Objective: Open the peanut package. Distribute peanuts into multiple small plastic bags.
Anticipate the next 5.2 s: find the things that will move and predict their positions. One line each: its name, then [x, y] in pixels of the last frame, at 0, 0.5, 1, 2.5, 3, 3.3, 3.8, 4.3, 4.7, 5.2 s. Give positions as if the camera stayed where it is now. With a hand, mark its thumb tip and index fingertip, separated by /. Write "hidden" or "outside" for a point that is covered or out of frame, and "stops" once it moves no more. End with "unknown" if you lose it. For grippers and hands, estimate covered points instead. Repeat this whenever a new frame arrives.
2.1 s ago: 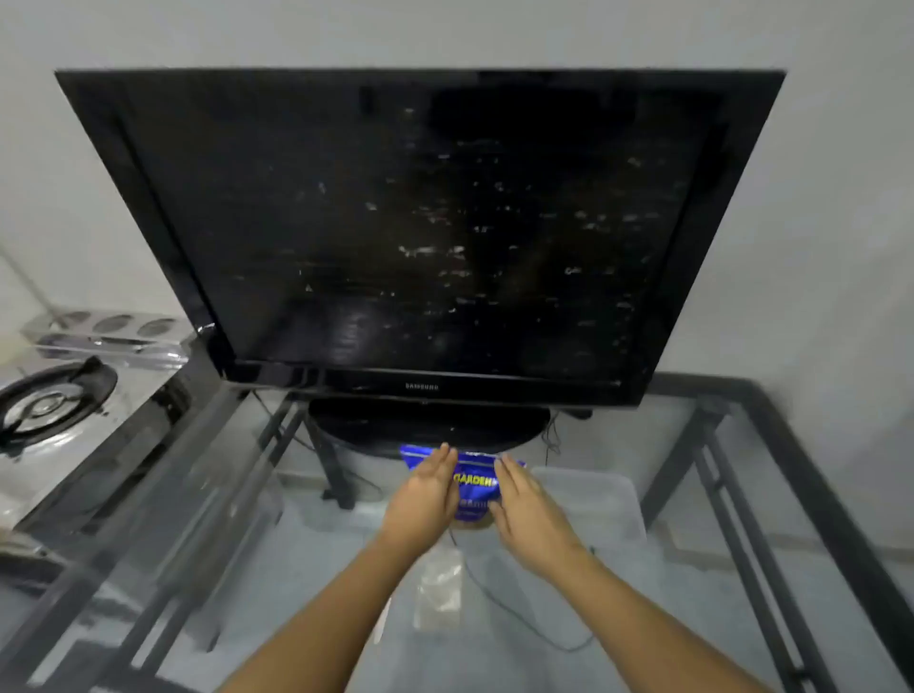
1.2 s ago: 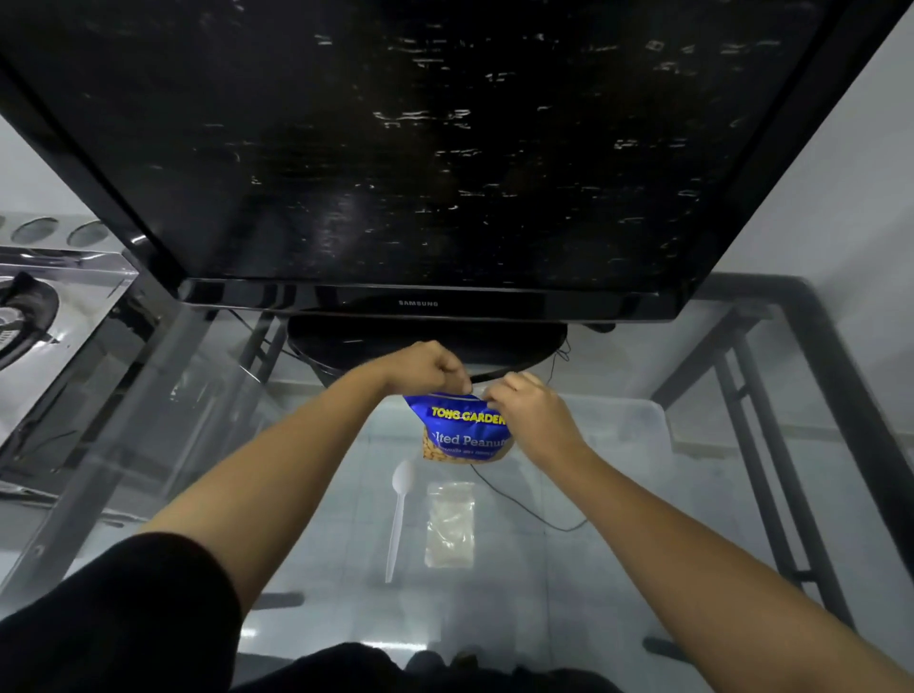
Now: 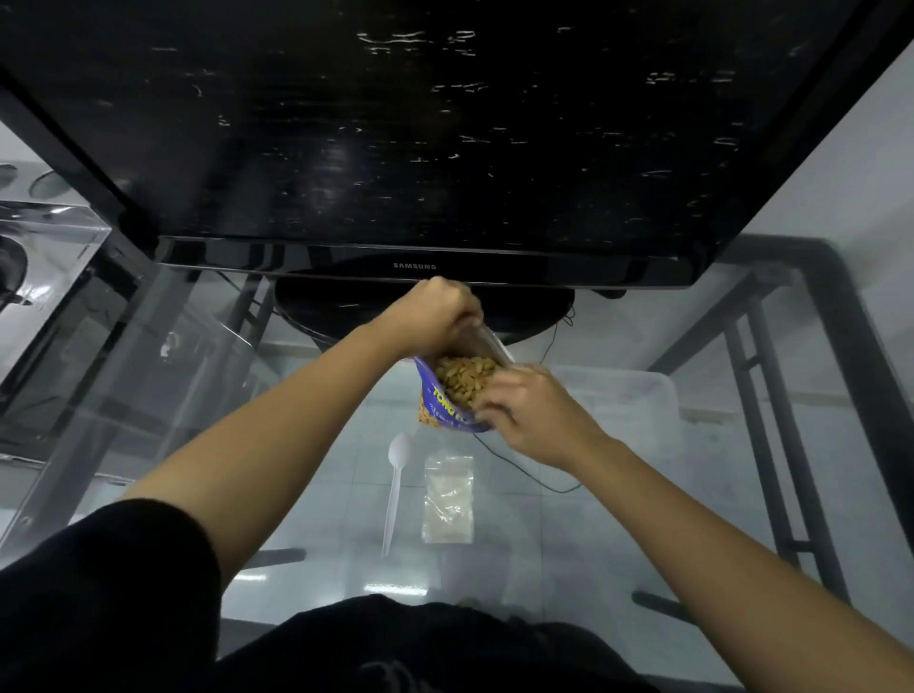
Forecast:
white plastic spoon: [394, 486] [394, 486] [394, 486] [443, 356] [439, 363] stops
small clear plastic bag: [448, 499] [448, 499] [448, 499] [448, 499] [448, 499] [448, 499] [472, 491] [493, 393] [497, 383] [503, 367]
left hand: [477, 321]/[474, 322] [445, 369]/[446, 337] [403, 471]/[379, 465] [454, 326]/[428, 309] [445, 478]/[444, 461] [445, 475]/[442, 456] [455, 449]/[450, 448] [449, 383]/[462, 375] [441, 370]/[455, 364] [441, 363]/[456, 359]
right hand: [482, 412]/[481, 416] [496, 383]/[503, 339] [496, 382]/[503, 335] [495, 383]/[503, 336] [488, 489]/[494, 450] [490, 506]/[498, 457] [502, 451]/[486, 441] [533, 385]/[550, 353] [545, 373]/[560, 329] [521, 381]/[548, 306]

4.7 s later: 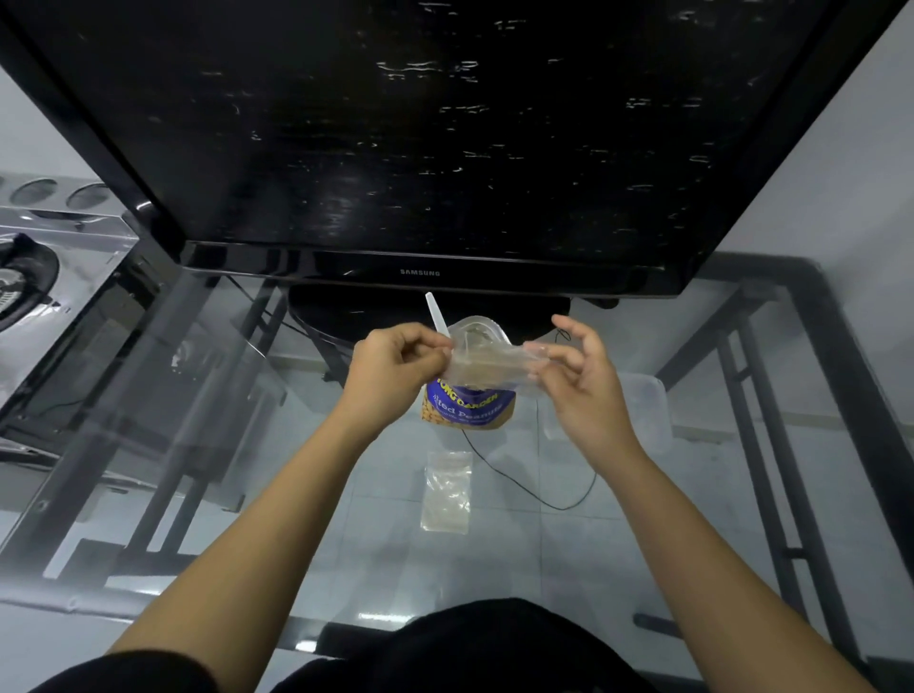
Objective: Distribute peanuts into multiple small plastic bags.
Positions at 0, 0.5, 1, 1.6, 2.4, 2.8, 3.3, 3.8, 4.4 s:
white plastic spoon: [440, 321] [440, 321] [440, 321] [449, 332] [449, 351] [427, 334] [437, 290] [435, 296] [458, 341]
small clear plastic bag: [493, 367] [499, 352] [503, 364] [537, 354] [528, 371] [531, 355] [501, 344] [525, 340] [525, 357]
left hand: [442, 355]/[455, 348] [442, 349]/[456, 343] [465, 356]/[477, 353] [435, 297]/[422, 303] [429, 326]/[433, 337] [389, 310]/[397, 323] [404, 250]/[414, 264] [408, 255]/[413, 271] [451, 312]/[451, 325]
right hand: [537, 359]/[550, 319] [514, 364]/[539, 297] [472, 398]/[489, 319] [498, 371]/[520, 316] [495, 381]/[512, 346] [498, 377]/[521, 331] [467, 356]/[494, 318] [496, 337]/[523, 309] [501, 354]/[523, 327]

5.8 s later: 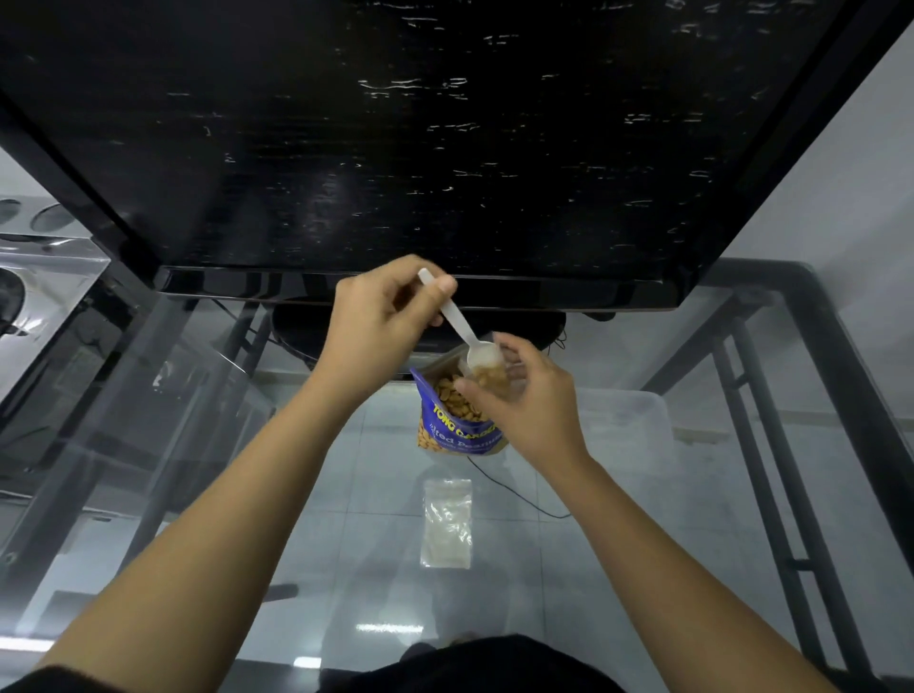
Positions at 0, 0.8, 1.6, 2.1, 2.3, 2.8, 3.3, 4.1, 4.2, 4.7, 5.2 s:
white plastic spoon: [460, 321] [436, 384] [431, 376] stops
small clear plastic bag: [491, 373] [543, 422] [651, 537] [666, 551] [670, 552] [656, 538] stops
small clear plastic bag: hidden hidden hidden hidden hidden [448, 522] [448, 522] [474, 519] [486, 515] [491, 528] [497, 510]
left hand: [446, 274]/[449, 293] [419, 352]/[404, 350] [620, 542]/[620, 545] [643, 560]/[634, 572] [640, 554]/[625, 562] [450, 504]/[440, 497] [436, 506]/[424, 489] [425, 503]/[417, 492] [427, 505]/[415, 491] [468, 488]/[481, 491] [471, 484]/[487, 487]
right hand: [459, 384]/[490, 336] [545, 387]/[550, 382] [663, 497]/[658, 496] [673, 517]/[672, 508] [681, 509]/[684, 497] [513, 519]/[504, 496] [465, 503]/[467, 487] [489, 486]/[505, 470] [499, 483]/[514, 467] [486, 488]/[509, 452] [492, 476]/[518, 423]

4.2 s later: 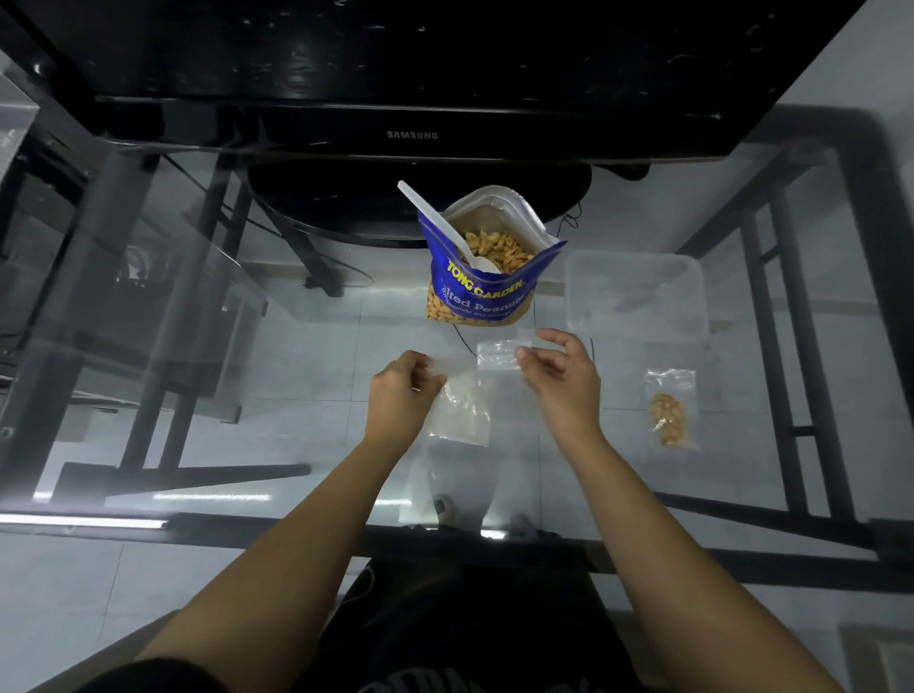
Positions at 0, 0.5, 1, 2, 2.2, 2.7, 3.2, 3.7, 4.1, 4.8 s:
white plastic spoon: [451, 233] [451, 233] [451, 233] [451, 233] [451, 233] [465, 232] [459, 236] [472, 239] [437, 218] [437, 72]
small clear plastic bag: [504, 381] [519, 385] [535, 358] [524, 277] [530, 273] [567, 243] [568, 245] [572, 242] [567, 230] [540, 194]
left hand: [440, 375]/[427, 363] [494, 343]/[507, 348] [503, 330]/[524, 330] [474, 265]/[494, 259] [481, 259]/[495, 255] [449, 182]/[439, 213] [428, 196]/[438, 206] [430, 201]/[444, 208] [381, 183]/[390, 185] [375, 7]/[386, 20]
right hand: [519, 348]/[536, 333] [515, 342]/[541, 303] [533, 314]/[566, 252] [478, 328]/[510, 207] [490, 300]/[506, 228] [526, 250]/[545, 211] [534, 244]/[551, 216] [540, 240]/[555, 213] [525, 252]/[550, 202] [503, 196]/[536, 161]

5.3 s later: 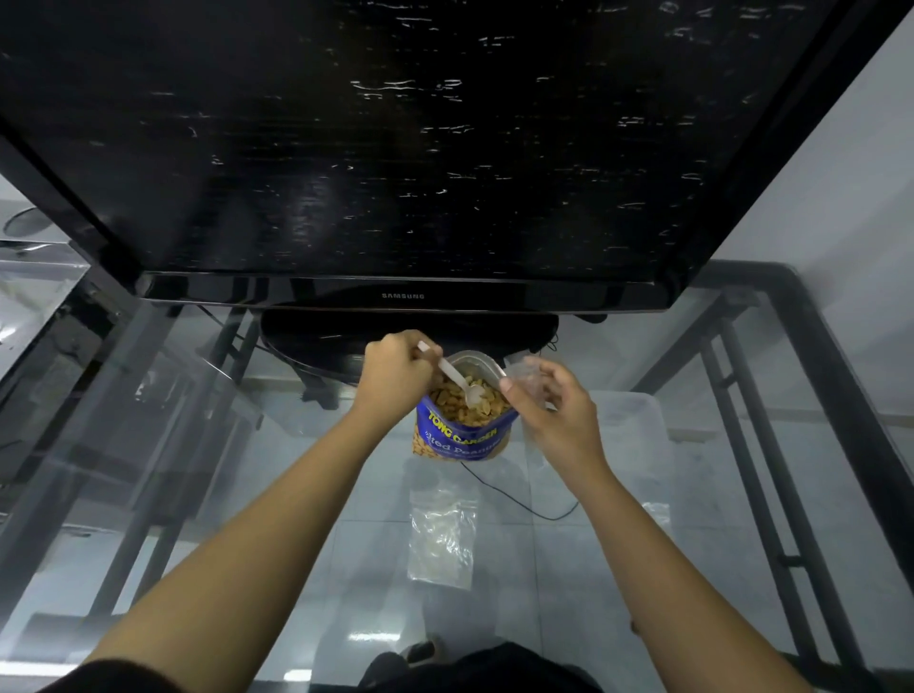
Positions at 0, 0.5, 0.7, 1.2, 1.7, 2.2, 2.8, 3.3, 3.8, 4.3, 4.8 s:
white plastic spoon: [451, 373] [430, 370] [417, 359] [439, 298] [426, 382] stops
small clear plastic bag: [527, 381] [535, 384] [521, 387] [494, 369] [548, 416] [595, 488] [614, 547] [609, 558] stops
small clear plastic bag: hidden hidden hidden hidden hidden hidden [458, 542] [458, 542] [458, 542] [501, 519] [490, 543]
left hand: [431, 348]/[437, 356] [385, 341]/[395, 346] [370, 334]/[376, 339] [402, 250]/[407, 263] [424, 357]/[381, 315] [576, 508]/[583, 506] [597, 555]/[584, 544] [554, 532]/[536, 512] [440, 541]/[424, 511] [434, 535]/[419, 506] [465, 507]/[469, 487]
right hand: [505, 381]/[523, 359] [503, 393]/[527, 356] [491, 400]/[516, 358] [462, 374]/[494, 337] [533, 385]/[558, 396] [611, 462]/[608, 458] [649, 530]/[647, 508] [610, 546]/[604, 520] [467, 521]/[470, 498] [512, 488]/[516, 472] [485, 497]/[512, 442]

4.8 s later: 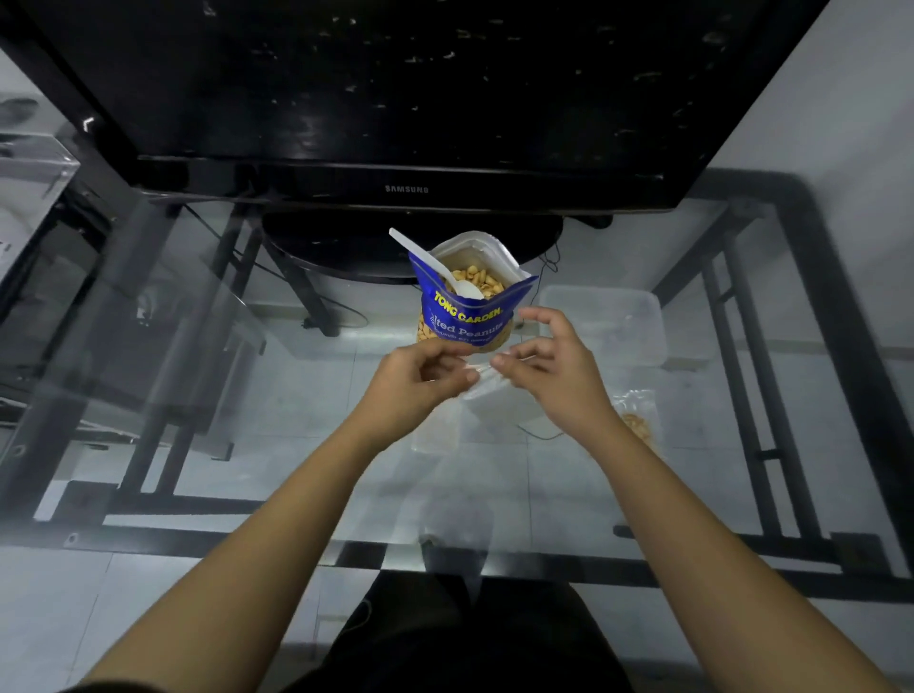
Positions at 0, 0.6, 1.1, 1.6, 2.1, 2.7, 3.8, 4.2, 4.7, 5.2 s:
white plastic spoon: [437, 264] [437, 264] [437, 264] [437, 264] [437, 264] hidden [449, 269] [456, 270] [427, 258] [441, 211]
small clear plastic bag: [496, 389] [510, 359] [499, 350] [492, 305] [498, 288] [506, 264] [535, 279] [544, 273] [545, 271] [502, 255]
left hand: [471, 368]/[475, 351] [474, 327]/[489, 338] [437, 322]/[453, 325] [423, 288]/[435, 288] [452, 282]/[469, 278] [471, 244]/[472, 246] [431, 232]/[434, 250] [423, 231]/[431, 248] [385, 226]/[394, 240] [410, 156]/[418, 176]
right hand: [490, 356]/[517, 311] [509, 346]/[530, 277] [526, 350]/[539, 281] [542, 307]/[559, 242] [463, 322]/[487, 245] [476, 288]/[501, 245] [511, 289]/[524, 265] [517, 286]/[528, 264] [513, 291]/[536, 254] [467, 275]/[496, 240]

